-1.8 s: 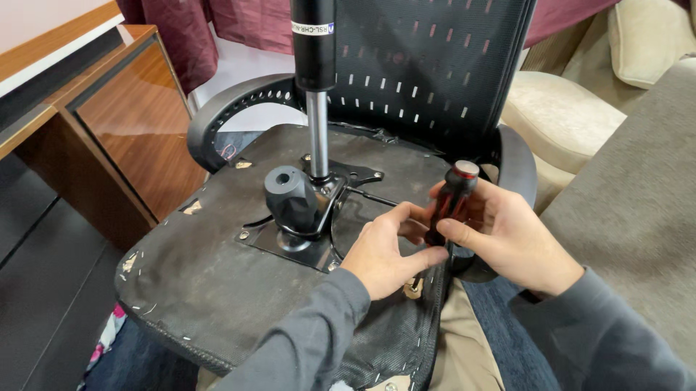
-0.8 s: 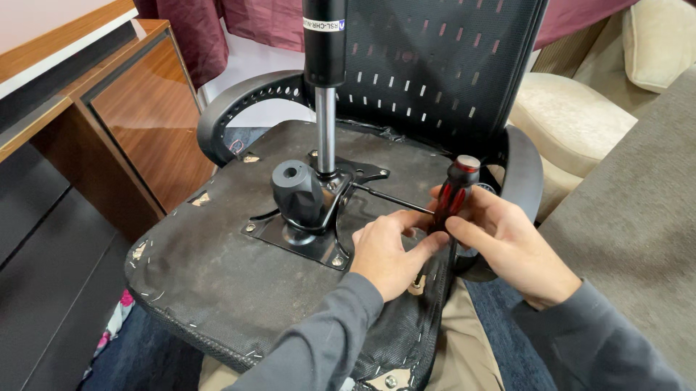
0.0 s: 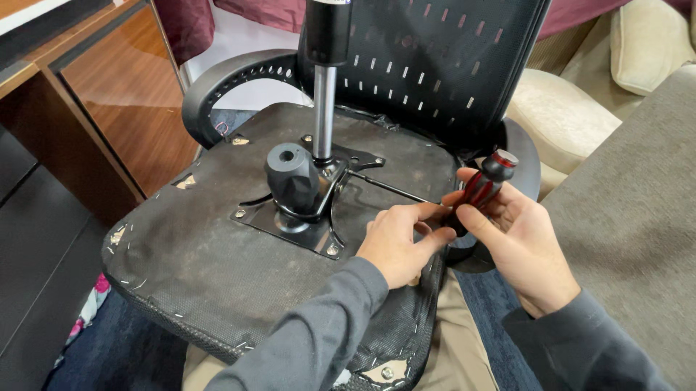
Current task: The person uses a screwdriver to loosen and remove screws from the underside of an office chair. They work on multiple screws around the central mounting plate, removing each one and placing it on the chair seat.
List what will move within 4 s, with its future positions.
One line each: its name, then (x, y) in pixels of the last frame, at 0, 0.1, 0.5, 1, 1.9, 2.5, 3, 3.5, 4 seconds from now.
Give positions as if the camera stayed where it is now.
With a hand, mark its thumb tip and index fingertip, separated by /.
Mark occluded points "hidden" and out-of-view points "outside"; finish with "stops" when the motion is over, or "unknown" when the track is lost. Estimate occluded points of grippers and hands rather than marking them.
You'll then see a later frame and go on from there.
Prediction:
left hand: (455, 235)/(448, 215) (460, 237)/(445, 214) (457, 232)/(440, 213) (458, 245)/(438, 223) (450, 242)/(437, 218) (450, 233)/(444, 215) (455, 235)/(446, 214) (457, 245)/(441, 212) (450, 244)/(435, 221)
right hand: (463, 210)/(461, 177) (461, 210)/(456, 181) (450, 212)/(444, 185) (450, 211)/(447, 192) (456, 220)/(447, 190) (455, 211)/(450, 183) (457, 209)/(452, 176) (448, 219)/(440, 180) (451, 213)/(447, 177)

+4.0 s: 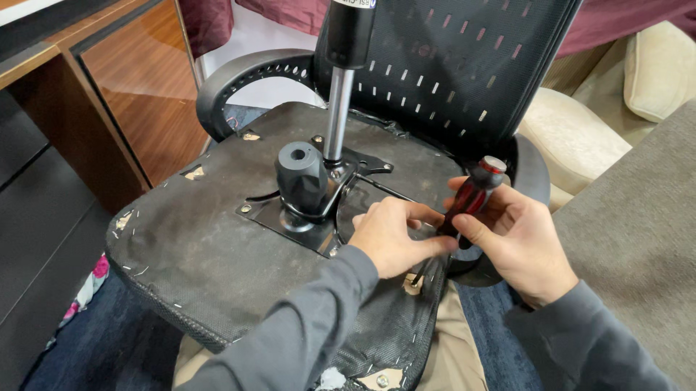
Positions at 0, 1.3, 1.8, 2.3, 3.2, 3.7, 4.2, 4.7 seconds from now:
left hand: (455, 250)/(440, 227) (454, 239)/(451, 222) (466, 247)/(448, 225) (457, 253)/(440, 232) (458, 247)/(456, 211) (456, 245)/(449, 222) (461, 254)/(459, 235) (459, 248)/(457, 225)
right hand: (457, 219)/(455, 184) (473, 225)/(468, 185) (461, 223)/(449, 184) (456, 221)/(449, 196) (456, 228)/(446, 193) (457, 230)/(450, 188) (457, 230)/(445, 196) (465, 229)/(459, 182)

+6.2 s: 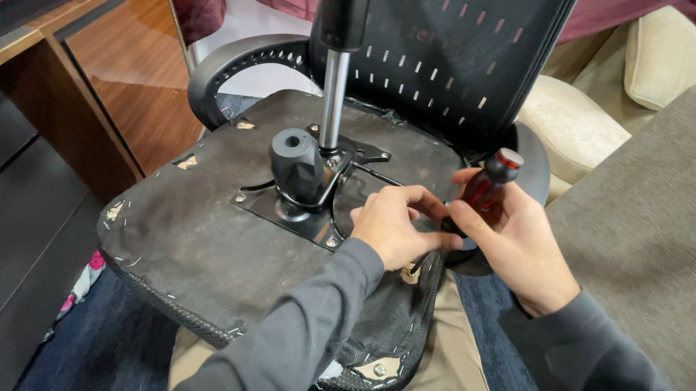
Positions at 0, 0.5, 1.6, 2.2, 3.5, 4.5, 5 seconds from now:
red and black screwdriver: (463, 212) (452, 208) (507, 225) (451, 268) (519, 304) (479, 311) (453, 316)
silver screw: (411, 273) (414, 272) (419, 273) (416, 276) (370, 219) stops
left hand: (456, 247)/(436, 222) (459, 243)/(438, 215) (414, 280)/(414, 276) (415, 275)/(409, 267) (368, 353)/(372, 344) (387, 368)/(391, 364) (396, 374)/(413, 335)
right hand: (459, 209)/(461, 179) (445, 211)/(444, 180) (505, 217)/(520, 182) (425, 282)/(419, 274) (503, 246)/(489, 250) (518, 276)/(491, 270) (472, 311)/(462, 269)

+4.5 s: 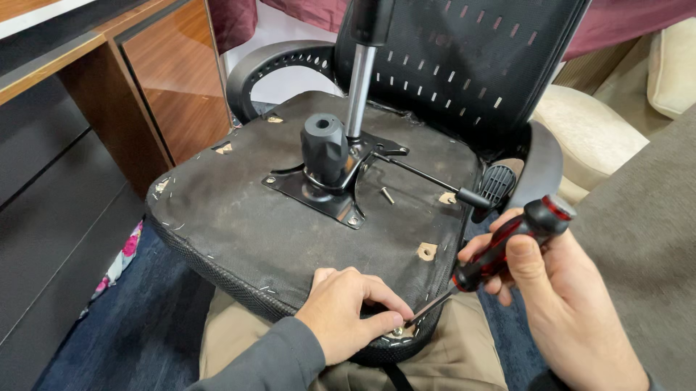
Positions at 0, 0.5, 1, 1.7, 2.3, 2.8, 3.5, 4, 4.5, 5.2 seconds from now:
red and black screwdriver: (484, 267) (460, 275) (460, 262) (464, 256) (470, 249) (467, 249) (469, 235) (462, 239) (460, 239) (490, 260)
left hand: (399, 322)/(403, 320) (408, 319)/(423, 290) (440, 284)/(443, 264) (452, 277)/(461, 266) (455, 285)/(448, 262) (452, 276)/(460, 262) (454, 263)/(463, 247) (449, 264)/(456, 245) (436, 253)/(447, 249) (393, 320)/(397, 316)
right hand: (519, 233)/(496, 233) (477, 269)/(470, 234) (470, 260)/(465, 230) (470, 259)/(469, 203) (462, 245)/(458, 224) (460, 248)/(462, 210) (456, 231)/(461, 201) (456, 241)/(453, 196) (463, 220)/(457, 206) (499, 243)/(499, 227)

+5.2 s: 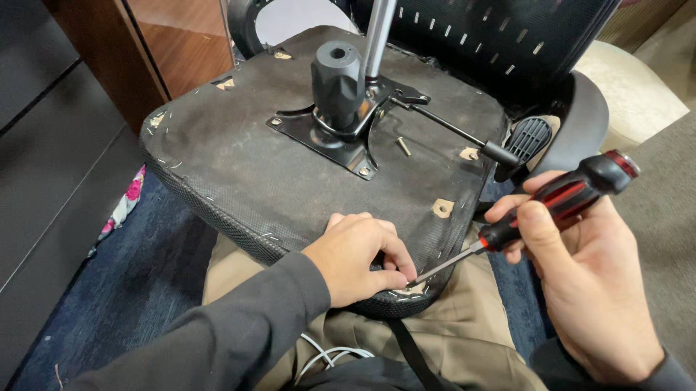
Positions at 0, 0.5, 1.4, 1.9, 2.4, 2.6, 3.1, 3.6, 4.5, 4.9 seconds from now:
red and black screwdriver: (517, 225) (503, 225) (496, 215) (497, 221) (500, 221) (502, 220) (500, 215) (498, 215) (504, 218) (503, 219)
left hand: (401, 285)/(405, 282) (436, 273)/(453, 253) (483, 246)/(482, 223) (495, 261)/(477, 227) (484, 264)/(474, 227) (486, 259)/(475, 227) (496, 252)/(484, 229) (485, 256)/(469, 229) (492, 243)/(483, 233) (489, 251)/(481, 230)
right hand: (530, 206)/(530, 188) (503, 225)/(513, 187) (493, 211)/(502, 175) (481, 218)/(488, 180) (481, 224)/(497, 181) (490, 217)/(493, 178) (495, 210)/(491, 181) (492, 215)/(495, 180) (498, 220)/(512, 158) (493, 226)/(498, 186)

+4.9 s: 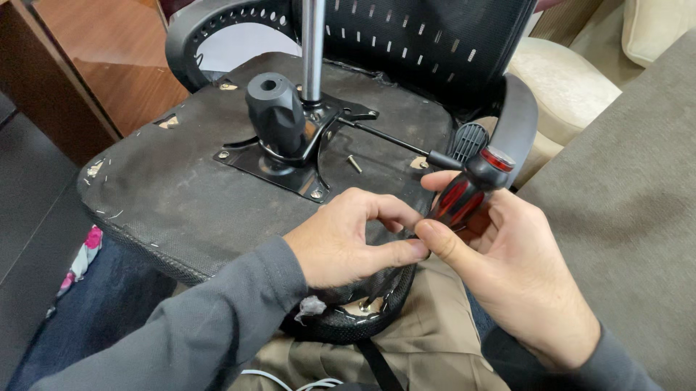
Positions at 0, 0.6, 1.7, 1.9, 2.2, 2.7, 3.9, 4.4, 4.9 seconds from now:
red and black screwdriver: (438, 223) (436, 219) (437, 220) (438, 220) (440, 231) (434, 222) (420, 230) (415, 224) (419, 220)
left hand: (426, 256)/(423, 235) (428, 261)/(415, 236) (423, 257)/(420, 234) (424, 260)/(426, 238) (428, 274)/(413, 245) (427, 266)/(419, 242) (415, 274)/(396, 241) (416, 267)/(405, 245) (410, 252)/(412, 232)
right hand: (428, 231)/(432, 191) (430, 227)/(430, 200) (428, 216)/(430, 181) (429, 223)/(434, 186) (433, 228)/(432, 207) (429, 224)/(434, 189) (408, 242)/(409, 189) (416, 238)/(408, 175) (427, 232)/(417, 174)

